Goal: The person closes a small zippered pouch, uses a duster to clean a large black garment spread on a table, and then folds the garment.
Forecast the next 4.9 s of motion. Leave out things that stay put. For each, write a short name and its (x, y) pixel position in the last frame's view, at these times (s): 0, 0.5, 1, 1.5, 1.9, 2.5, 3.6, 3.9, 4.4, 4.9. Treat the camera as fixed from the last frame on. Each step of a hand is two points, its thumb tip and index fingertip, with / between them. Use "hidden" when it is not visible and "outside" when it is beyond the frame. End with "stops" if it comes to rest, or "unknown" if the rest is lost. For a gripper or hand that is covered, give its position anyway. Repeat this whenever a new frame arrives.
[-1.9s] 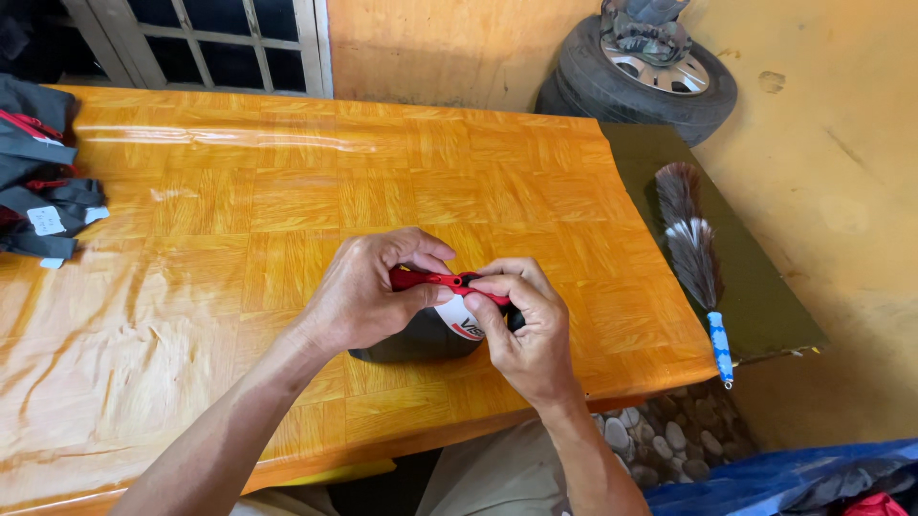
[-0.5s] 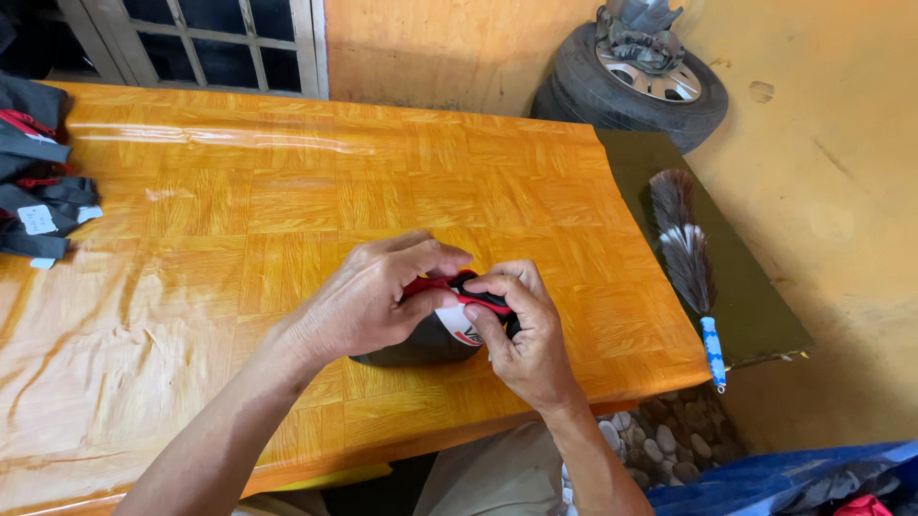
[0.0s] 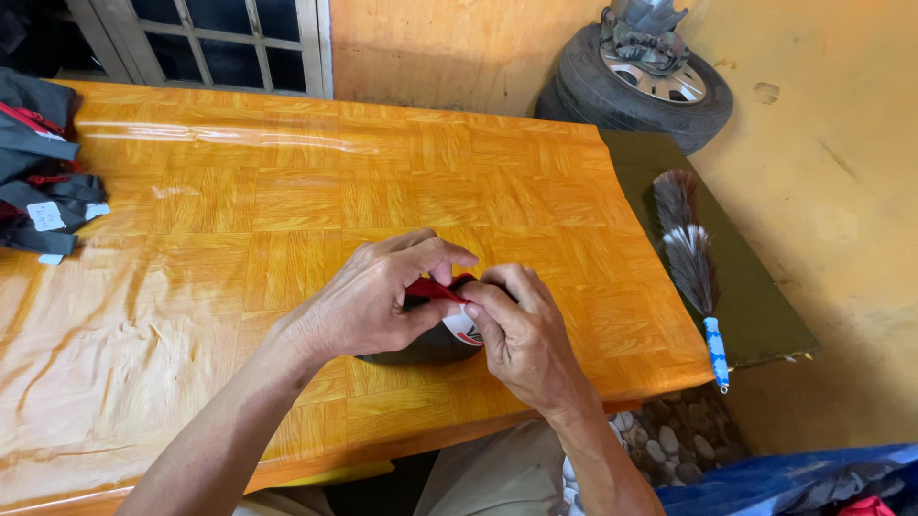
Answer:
black pouch with red zipper: (430, 327) (434, 333) (432, 331) (434, 331) (438, 332) (442, 326) (455, 329) (451, 328) (433, 333) (417, 319)
left hand: (462, 313)/(457, 288) (460, 322)/(467, 270) (461, 318)/(467, 273) (460, 317)/(468, 281) (459, 313)/(471, 307) (462, 306)/(471, 309) (462, 316)/(473, 309) (462, 308)/(472, 306) (463, 315)/(474, 262) (445, 311)/(439, 237)
right hand: (468, 311)/(459, 302) (475, 311)/(464, 291) (475, 310)/(457, 292) (472, 309)/(472, 303) (473, 313)/(488, 302) (488, 305)/(499, 298) (500, 315)/(517, 325) (502, 305)/(486, 303) (472, 314)/(458, 298) (474, 302)/(454, 287)

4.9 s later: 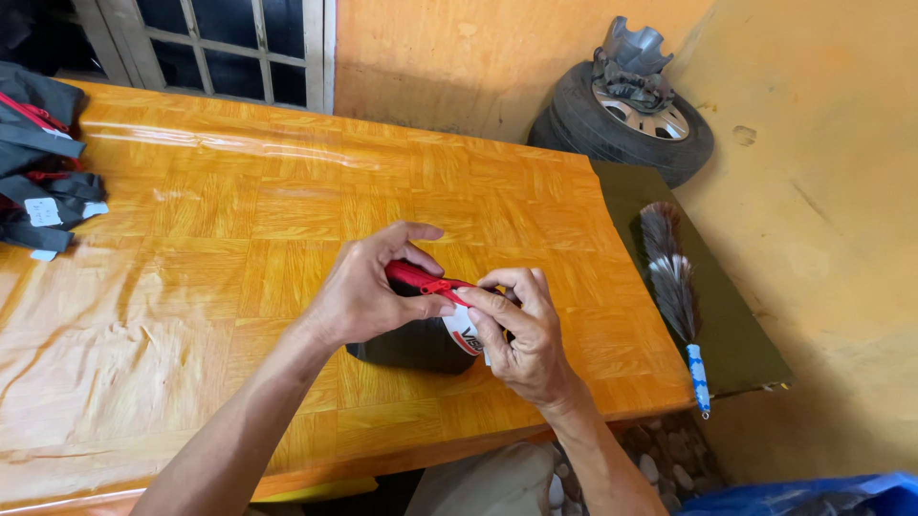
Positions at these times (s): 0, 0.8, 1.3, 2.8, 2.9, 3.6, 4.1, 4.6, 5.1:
black pouch with red zipper: (419, 328) (381, 336) (386, 339) (424, 334) (423, 333) (421, 334) stops
left hand: (446, 322)/(444, 250) (419, 327)/(431, 272) (419, 334)/(429, 280) (437, 337)/(438, 307) (455, 343)/(459, 307) (453, 332)/(458, 307) (454, 312)/(456, 303) (448, 314)/(453, 304) (450, 301)/(456, 296)
right hand: (476, 314)/(457, 298) (438, 321)/(425, 311) (434, 306)/(418, 281) (465, 330)/(481, 308) (469, 331)/(475, 314) (467, 324)/(470, 308) (470, 318)/(482, 305) (471, 313)/(478, 302) (478, 316)/(471, 305)

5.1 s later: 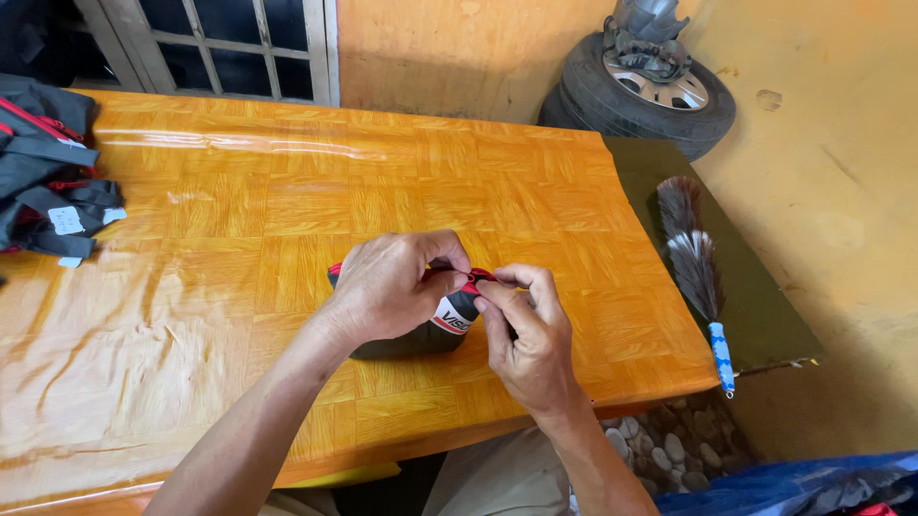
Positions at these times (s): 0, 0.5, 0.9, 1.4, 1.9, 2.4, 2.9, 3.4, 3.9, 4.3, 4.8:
left hand: (456, 288)/(463, 283) (471, 275)/(474, 266) (483, 277)/(489, 272) (477, 283)/(489, 266) (477, 278)/(491, 260) (457, 299)/(468, 251) (460, 298)/(468, 246) (459, 302)/(469, 247) (455, 304)/(458, 260) (454, 309)/(461, 266) (467, 300)/(473, 291)
right hand: (485, 302)/(478, 291) (485, 305)/(482, 295) (489, 306)/(497, 294) (484, 299)/(484, 296) (483, 299)/(478, 291) (486, 290)/(483, 302) (486, 289)/(488, 291) (463, 291)/(444, 284) (449, 279)/(442, 298) (470, 287)/(471, 302) (515, 289)/(512, 301)

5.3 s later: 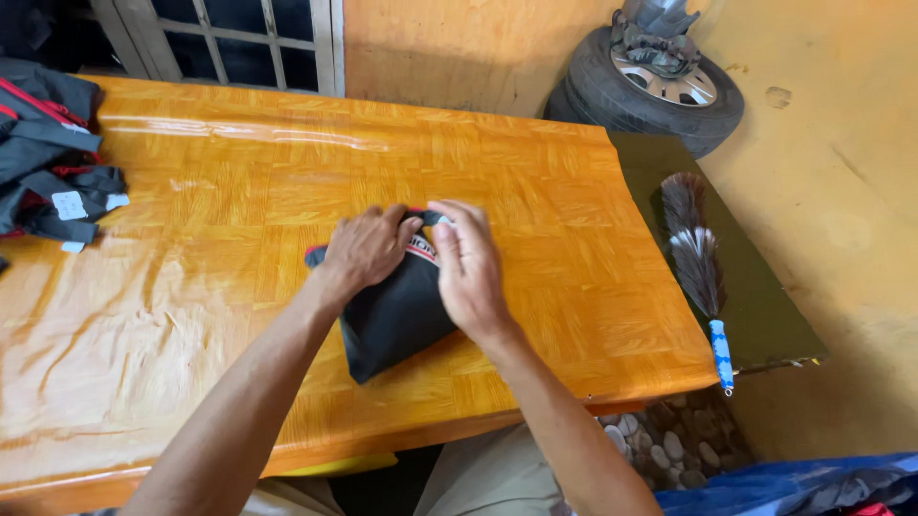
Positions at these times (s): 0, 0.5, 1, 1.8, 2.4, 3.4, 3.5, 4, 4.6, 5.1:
black pouch with red zipper: (396, 304) (386, 308) (397, 306) (402, 304) (409, 291) (406, 295) (417, 290) (404, 334) (407, 329) (415, 328)
left hand: (419, 227)/(410, 219) (403, 242)/(389, 242) (403, 262)/(393, 241) (449, 349)/(393, 258) (448, 344)/(407, 244) (440, 304)/(402, 245) (435, 270)/(399, 227) (405, 303)/(392, 254) (419, 314)/(415, 257) (416, 334)/(331, 293)
right hand: (445, 232)/(431, 208) (367, 284)/(393, 228) (413, 256)/(435, 234) (385, 251)/(408, 244) (401, 257)/(424, 238) (453, 268)/(484, 264) (486, 246)/(478, 257) (428, 265)/(430, 248) (422, 268)/(434, 251) (697, 308)/(753, 308)

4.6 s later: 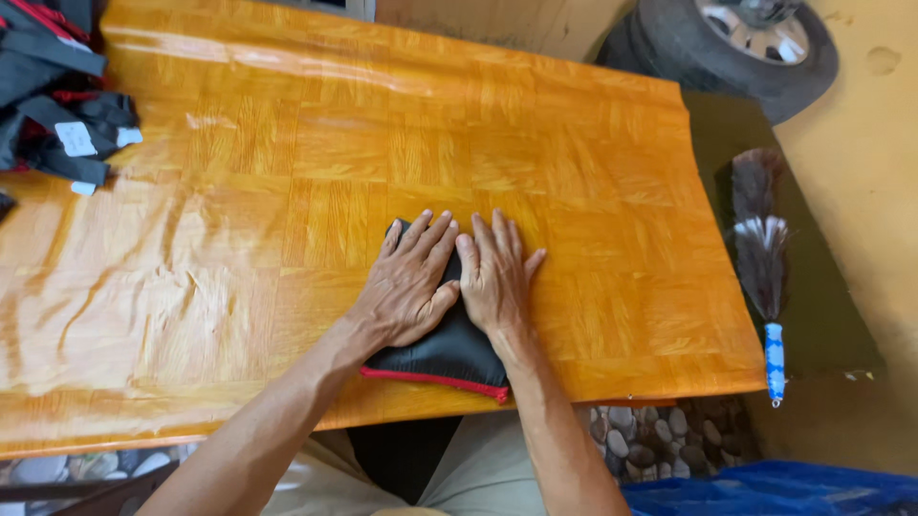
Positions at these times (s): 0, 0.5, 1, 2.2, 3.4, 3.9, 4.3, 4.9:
black pouch with red zipper: (445, 315) (455, 316) (441, 300) (448, 289) (503, 326) (496, 309) (462, 288) (448, 290)
feather duster with blue handle: (763, 259) (771, 260) (523, 246) (617, 262) (609, 306) (595, 295) (504, 310) (618, 303)
left hand: (459, 298)/(458, 232) (457, 324)/(365, 270) (470, 371)/(329, 275) (435, 315)/(371, 232) (504, 339)/(434, 263) (489, 341)/(449, 300) (361, 299)/(399, 282) (405, 297)/(373, 289)
right hand: (465, 245)/(477, 223) (760, 312)/(824, 319) (647, 370)/(621, 323) (640, 426)/(648, 376) (665, 437)/(666, 385) (647, 447)/(639, 403) (608, 454)/(596, 400) (662, 407)/(668, 368)

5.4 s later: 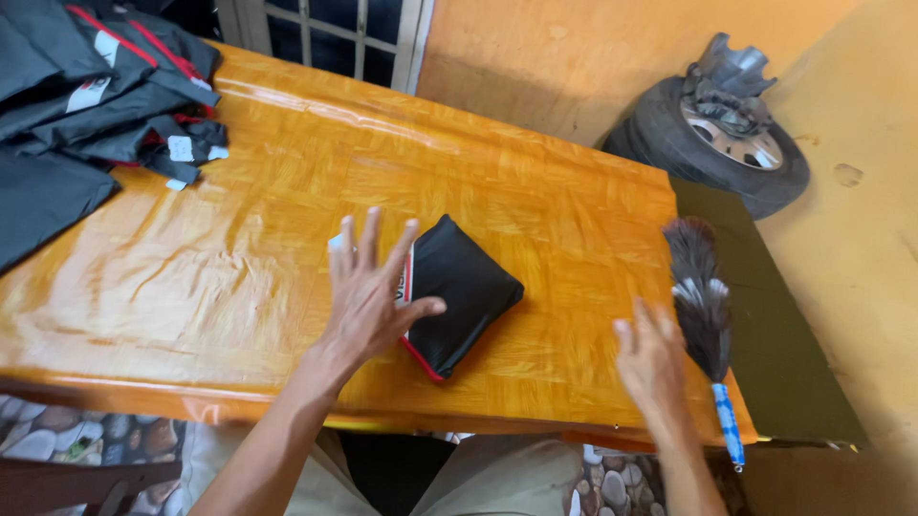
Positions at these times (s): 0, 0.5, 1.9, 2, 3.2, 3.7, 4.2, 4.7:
black pouch with red zipper: (453, 295) (437, 287) outside outside outside hidden hidden hidden
feather duster with blue handle: (704, 321) (704, 321) (704, 321) (704, 321) (704, 321) (704, 321) (734, 312) (783, 331)
left hand: (446, 318)/(413, 229) (446, 280)/(441, 247) outside outside outside (131, 427)/(59, 364) (458, 386)/(457, 325) (594, 452)/(622, 396)
right hand: (624, 331)/(639, 306) (450, 278)/(468, 250) outside outside outside (472, 338)/(493, 286) (754, 423)/(756, 386) (807, 474)/(854, 458)

